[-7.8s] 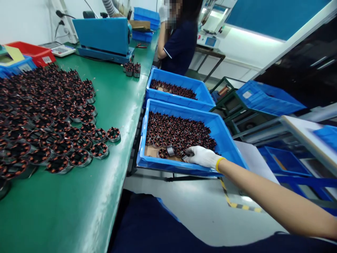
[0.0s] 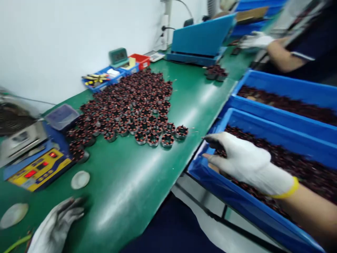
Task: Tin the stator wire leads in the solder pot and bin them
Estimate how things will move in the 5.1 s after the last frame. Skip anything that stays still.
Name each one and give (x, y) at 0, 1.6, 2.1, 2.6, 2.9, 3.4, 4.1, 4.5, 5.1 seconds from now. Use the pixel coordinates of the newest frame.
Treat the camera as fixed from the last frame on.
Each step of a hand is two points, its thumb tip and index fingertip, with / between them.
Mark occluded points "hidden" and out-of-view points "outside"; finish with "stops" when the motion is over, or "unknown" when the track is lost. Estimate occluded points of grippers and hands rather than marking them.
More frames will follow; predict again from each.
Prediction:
copper-wound stator: hidden hidden hidden (69, 242) (70, 251) (66, 237) (75, 244) (86, 219) (88, 192)
right hand: (204, 151)/(202, 138) (73, 224)/(85, 223) (86, 246)/(76, 249) (76, 223)/(74, 226) (66, 235)/(70, 242) (43, 248)/(49, 248) (87, 200)/(77, 201) (100, 215)/(80, 206) (91, 200)/(86, 186)

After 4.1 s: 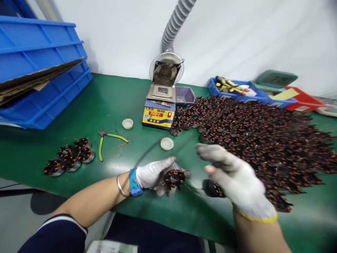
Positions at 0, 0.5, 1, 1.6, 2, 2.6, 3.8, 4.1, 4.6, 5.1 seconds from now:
copper-wound stator: (174, 179) (181, 172) (193, 159) (190, 166) (189, 146) (178, 141) (166, 81) (164, 69) (175, 109) (189, 157)
copper-wound stator: (213, 188) (213, 188) (213, 188) (213, 188) (213, 188) (213, 188) (213, 188) (213, 188) (213, 188) (206, 190)
left hand: (176, 156)/(187, 184) (181, 157)/(182, 172) (187, 171)/(173, 173) (177, 159)/(169, 162) (186, 180)/(179, 182) (188, 181)/(182, 181) (183, 167)/(179, 169) (183, 167)/(179, 169) (181, 166)/(178, 168) (179, 159)/(173, 162)
right hand: (205, 168)/(199, 160) (182, 179)/(179, 159) (189, 165)/(195, 154) (187, 169)/(190, 153) (187, 150)/(189, 137) (177, 145)/(176, 132) unknown

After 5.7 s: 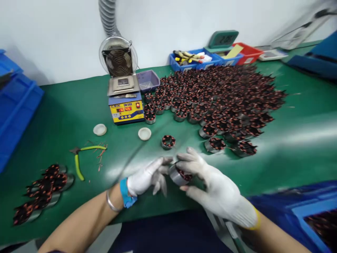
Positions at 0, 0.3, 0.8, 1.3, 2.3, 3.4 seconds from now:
copper-wound stator: (181, 173) (160, 161) (160, 187) (161, 177) (164, 159) (168, 152)
left hand: (167, 159)/(173, 169) (162, 164)/(162, 161) (153, 149)/(161, 169) (160, 166)/(171, 174) (152, 158)/(149, 161) (152, 156)/(142, 168)
right hand: (184, 178)/(176, 165) (173, 166)/(164, 166) (162, 174)/(155, 180) (166, 171)/(159, 176) (168, 161)/(158, 148) (172, 157)/(162, 141)

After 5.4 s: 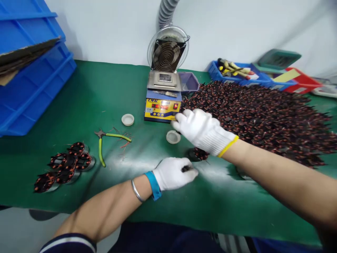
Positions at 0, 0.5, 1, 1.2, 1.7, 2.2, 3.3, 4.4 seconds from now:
copper-wound stator: (182, 124) (178, 127) (167, 50) (161, 51) (165, 55) (216, 76) (210, 161) (210, 161)
copper-wound stator: (245, 173) (245, 173) (245, 173) (245, 173) (245, 173) (245, 173) (217, 174) (181, 169)
left hand: (197, 171)/(189, 174) (197, 171)/(189, 174) (196, 169)/(191, 172) (196, 168)/(191, 172) (196, 167)/(190, 170) (194, 166)/(189, 170) (201, 162)/(199, 175) (193, 156)/(198, 164)
right hand: (177, 123)/(179, 124) (177, 128)/(176, 130) (169, 52)/(173, 50) (163, 61)/(163, 54) (163, 47)/(177, 55) (207, 94)/(212, 86) (231, 183)/(226, 163) (214, 167)/(203, 165)

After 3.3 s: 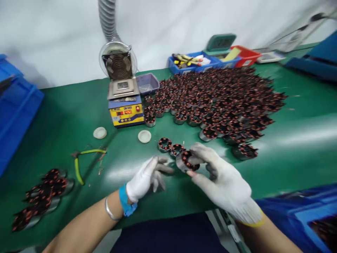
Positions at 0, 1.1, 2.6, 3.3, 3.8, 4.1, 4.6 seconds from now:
copper-wound stator: (187, 161) (149, 169) (156, 172) (164, 163) (167, 162) (167, 159) (158, 131)
left hand: (160, 156)/(168, 167) (141, 155)/(156, 160) (150, 163)/(165, 166) (169, 178)/(160, 156) (153, 160)/(149, 166) (154, 159)/(148, 168) (166, 166)/(157, 173)
right hand: (189, 166)/(183, 150) (160, 158)/(157, 159) (170, 163)/(174, 171) (170, 167)/(158, 151) (172, 164)/(161, 150) (173, 161)/(163, 147) (159, 135)/(154, 125)

